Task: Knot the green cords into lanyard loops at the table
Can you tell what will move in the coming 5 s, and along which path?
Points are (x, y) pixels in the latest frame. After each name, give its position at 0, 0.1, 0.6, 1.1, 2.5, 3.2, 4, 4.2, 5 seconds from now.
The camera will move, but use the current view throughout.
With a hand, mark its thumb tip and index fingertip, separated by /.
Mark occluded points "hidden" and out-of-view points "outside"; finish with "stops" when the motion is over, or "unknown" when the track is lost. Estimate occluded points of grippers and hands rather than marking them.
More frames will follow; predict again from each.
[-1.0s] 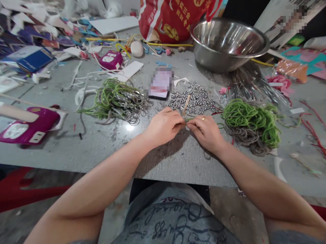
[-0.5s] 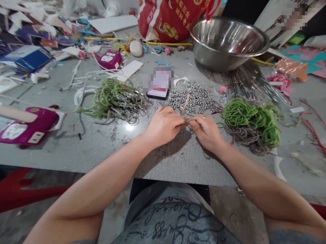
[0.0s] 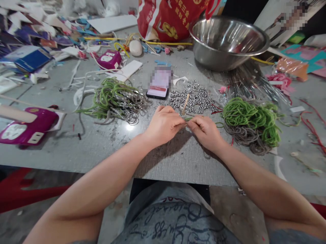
left hand: (186, 124)/(181, 128) (186, 123)/(181, 128) (180, 124)/(181, 128) (177, 124)/(173, 129) (184, 123)/(181, 127) (181, 122)/(181, 125) (178, 123)/(177, 126) stops
right hand: (188, 122)/(190, 130) (188, 123)/(189, 129) (187, 124)/(187, 129) (186, 126)/(185, 128) (187, 123)/(185, 127) (175, 142)/(175, 135) (186, 127)/(185, 128) stops

